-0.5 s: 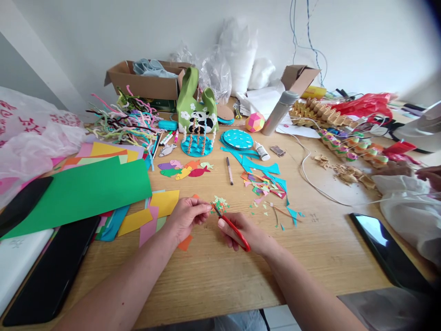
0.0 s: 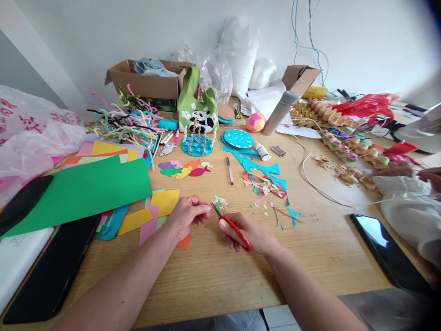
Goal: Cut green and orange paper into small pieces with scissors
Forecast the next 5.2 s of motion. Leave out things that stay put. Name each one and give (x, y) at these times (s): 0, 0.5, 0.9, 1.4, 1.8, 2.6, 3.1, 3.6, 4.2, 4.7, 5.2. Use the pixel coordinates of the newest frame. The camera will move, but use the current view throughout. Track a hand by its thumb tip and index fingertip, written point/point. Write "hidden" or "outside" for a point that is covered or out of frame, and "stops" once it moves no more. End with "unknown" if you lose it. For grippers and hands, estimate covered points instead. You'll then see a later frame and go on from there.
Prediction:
right hand: (215, 226)/(227, 237) (213, 227)/(227, 236) (212, 229)/(229, 237) (212, 227)/(230, 234) (213, 225)/(229, 233) (215, 220)/(223, 233) (214, 219)/(219, 231) (214, 220)/(218, 232) (212, 220)/(221, 232) (211, 219)/(221, 232) (213, 216)/(220, 229)

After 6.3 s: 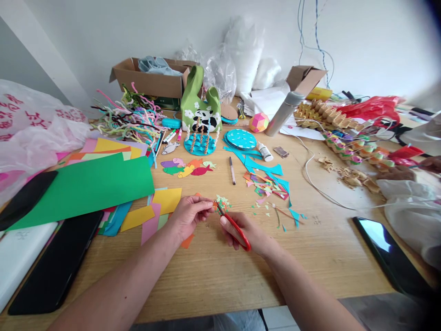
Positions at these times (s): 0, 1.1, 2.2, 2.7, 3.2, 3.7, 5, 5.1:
right hand: (216, 220)/(227, 236) (214, 224)/(230, 235) (218, 215)/(225, 229) (213, 220)/(221, 230) stops

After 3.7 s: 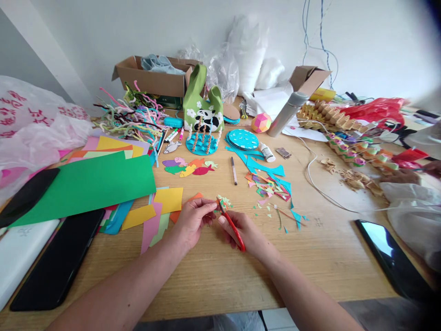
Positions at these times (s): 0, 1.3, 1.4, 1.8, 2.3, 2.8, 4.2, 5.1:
left hand: (220, 204)/(218, 206) (217, 201)/(219, 204) (219, 202)/(220, 205) (220, 204)/(217, 205) (218, 206)/(213, 206) (217, 209)/(213, 209) stops
right hand: (215, 218)/(220, 229) (218, 214)/(223, 228) (218, 213)/(223, 228) (218, 214)/(222, 229) (221, 218)/(227, 235) (220, 222)/(228, 236) (221, 224)/(227, 239) (217, 228)/(231, 236)

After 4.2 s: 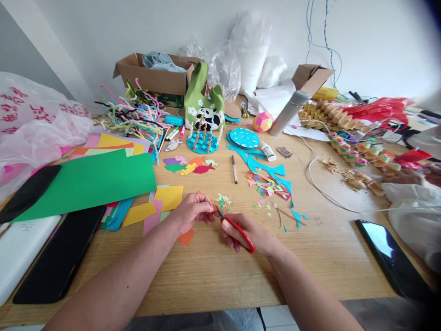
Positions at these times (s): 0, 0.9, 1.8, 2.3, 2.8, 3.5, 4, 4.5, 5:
left hand: (215, 210)/(211, 209) (215, 207)/(213, 207) (217, 203)/(214, 205) (216, 198)/(213, 198) (217, 200)/(215, 201) (218, 202)/(216, 203) stops
right hand: (221, 222)/(227, 237) (217, 226)/(230, 234) (219, 217)/(232, 233) (219, 215)/(224, 232) (216, 215)/(220, 229) (214, 215)/(221, 230) stops

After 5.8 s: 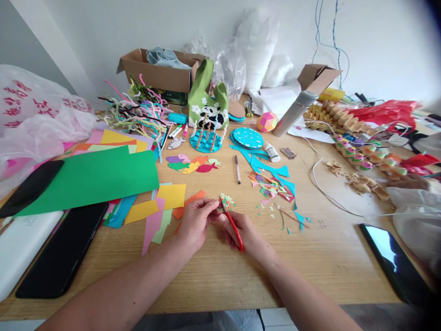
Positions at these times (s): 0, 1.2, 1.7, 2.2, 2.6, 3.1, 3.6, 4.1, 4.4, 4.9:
red-handled scissors: (232, 225) (243, 218) (247, 213) (251, 205) (248, 210) (277, 208) (266, 210) (247, 208) (245, 225) (251, 223)
small orange paper piece: (220, 201) (208, 193) (214, 196) (224, 205) (228, 211) hidden hidden hidden hidden hidden
left hand: (221, 202)/(219, 205) (211, 194)/(208, 197) (216, 195)/(213, 199) (225, 205)/(224, 209) (230, 212)/(228, 218) (215, 192)/(214, 192) (198, 206)/(210, 202) (198, 211)/(214, 202) stops
right hand: (216, 217)/(223, 230) (239, 194)/(232, 226) (238, 200)/(238, 223) (229, 208)/(236, 208) (227, 213)/(236, 209) (261, 210)/(265, 209) (258, 211)/(256, 207) (246, 209)/(239, 207) (245, 223)/(236, 221) (248, 222)/(243, 222)

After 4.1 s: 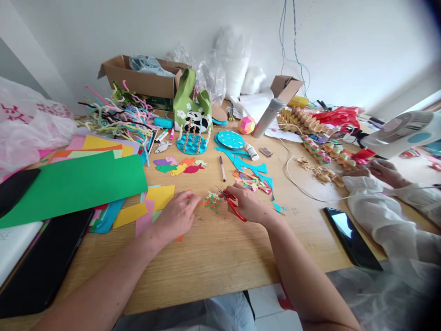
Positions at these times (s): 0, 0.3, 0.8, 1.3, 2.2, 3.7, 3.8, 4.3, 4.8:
red-handled scissors: (232, 202) (230, 217) (236, 215) (236, 217) (237, 220) (232, 212) (231, 212) (233, 207) (237, 208)
left hand: (187, 209)/(202, 199) (186, 208)/(202, 198) (186, 208)/(202, 199) (183, 203)/(198, 194) (180, 199)/(192, 189) (179, 200)/(193, 191) (179, 199)/(193, 191) (174, 194)/(186, 187) (178, 195)/(190, 187)
right hand: (231, 203)/(225, 202) (231, 216)/(222, 214) (233, 214)/(228, 215) (233, 215)/(229, 216) (234, 216)/(228, 217) (234, 209)/(231, 211) (232, 209)/(228, 211) (230, 204)/(226, 203) (231, 204)/(231, 207)

